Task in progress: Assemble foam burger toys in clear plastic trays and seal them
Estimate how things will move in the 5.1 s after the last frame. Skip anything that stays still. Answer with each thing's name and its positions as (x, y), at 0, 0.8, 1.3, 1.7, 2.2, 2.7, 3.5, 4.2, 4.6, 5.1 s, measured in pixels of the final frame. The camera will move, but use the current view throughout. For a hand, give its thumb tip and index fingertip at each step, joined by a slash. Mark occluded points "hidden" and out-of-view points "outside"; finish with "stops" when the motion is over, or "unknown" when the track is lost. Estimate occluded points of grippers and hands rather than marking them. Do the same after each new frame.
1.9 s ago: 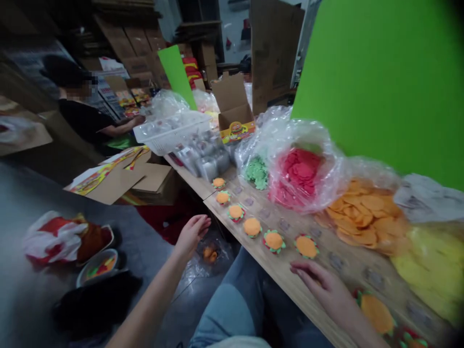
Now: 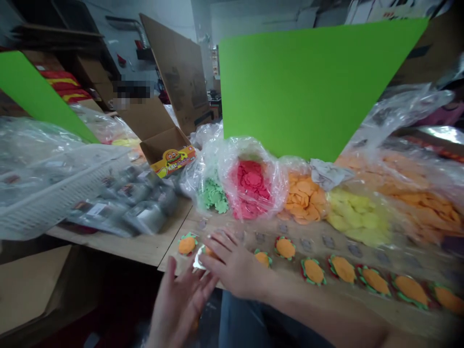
foam burger in clear tray: (204, 258) (350, 294) (376, 298) (376, 304) (390, 323) (410, 347) outside (423, 317) (456, 328) outside
left hand: (185, 258)/(204, 251) (331, 289)/(320, 287) (360, 297)/(351, 295) (360, 290)/(355, 287) (367, 288)/(365, 285) outside/(383, 315) outside (410, 302)/(393, 283) (459, 327)/(421, 297) outside/(448, 301)
right hand: (212, 274)/(200, 258) (380, 291)/(375, 302) (400, 322)/(389, 330) (400, 330)/(392, 340) (422, 342)/outside (426, 328)/(414, 325) outside outside outside outside

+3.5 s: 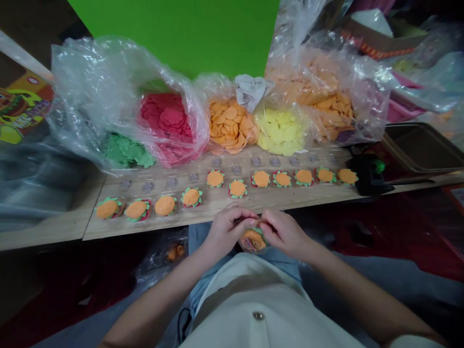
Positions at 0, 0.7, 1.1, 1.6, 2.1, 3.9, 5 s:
foam burger in clear tray: (252, 239) (271, 196) (281, 198) (292, 196) (305, 184) (243, 187) (58, 225)
foam burger in clear tray: (108, 209) (108, 209) (108, 209) (108, 209) (108, 209) (108, 209) (87, 222)
left hand: (255, 220)/(257, 220) (271, 188)/(270, 178) (302, 191)/(291, 181) (324, 189)/(308, 177) (334, 185)/(320, 170) (200, 195)/(205, 186) (35, 235)/(48, 238)
right hand: (261, 226)/(266, 234) (292, 207)/(284, 213) (346, 195)/(337, 199) (412, 172)/(404, 177) (399, 189)/(393, 190) (242, 216)/(237, 215) (85, 193)/(93, 200)

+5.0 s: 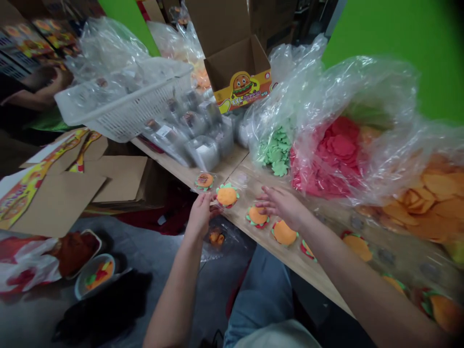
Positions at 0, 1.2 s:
foam burger in clear tray: (227, 196) (394, 311)
left hand: (214, 193)/(215, 198) (415, 318)/(399, 318)
right hand: (263, 187)/(257, 192) outside

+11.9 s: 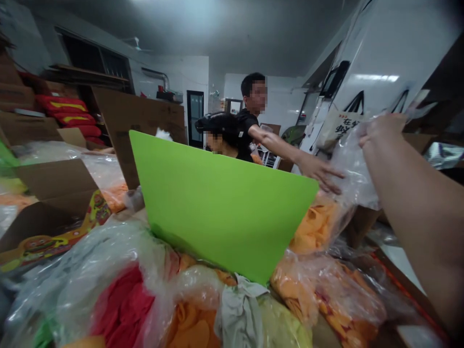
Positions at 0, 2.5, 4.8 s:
open plastic bag of orange foam slices: (348, 307) outside outside

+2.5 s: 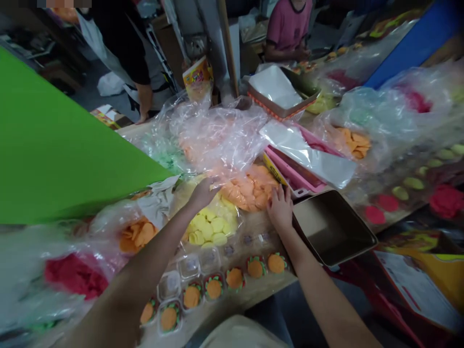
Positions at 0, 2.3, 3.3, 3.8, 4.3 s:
open plastic bag of orange foam slices: (249, 189) (271, 196) (257, 186) stops
red-handled scissors: hidden hidden (281, 204) (270, 218) (251, 215)
left hand: (222, 186)/(222, 182) (258, 190)/(264, 176) (276, 189)/(272, 196) (234, 198)/(231, 190) (233, 201)/(233, 199)
right hand: (271, 202)/(272, 189) (328, 132)/(321, 139) (275, 205)/(274, 203) (266, 216)/(264, 225) (254, 209)/(246, 223)

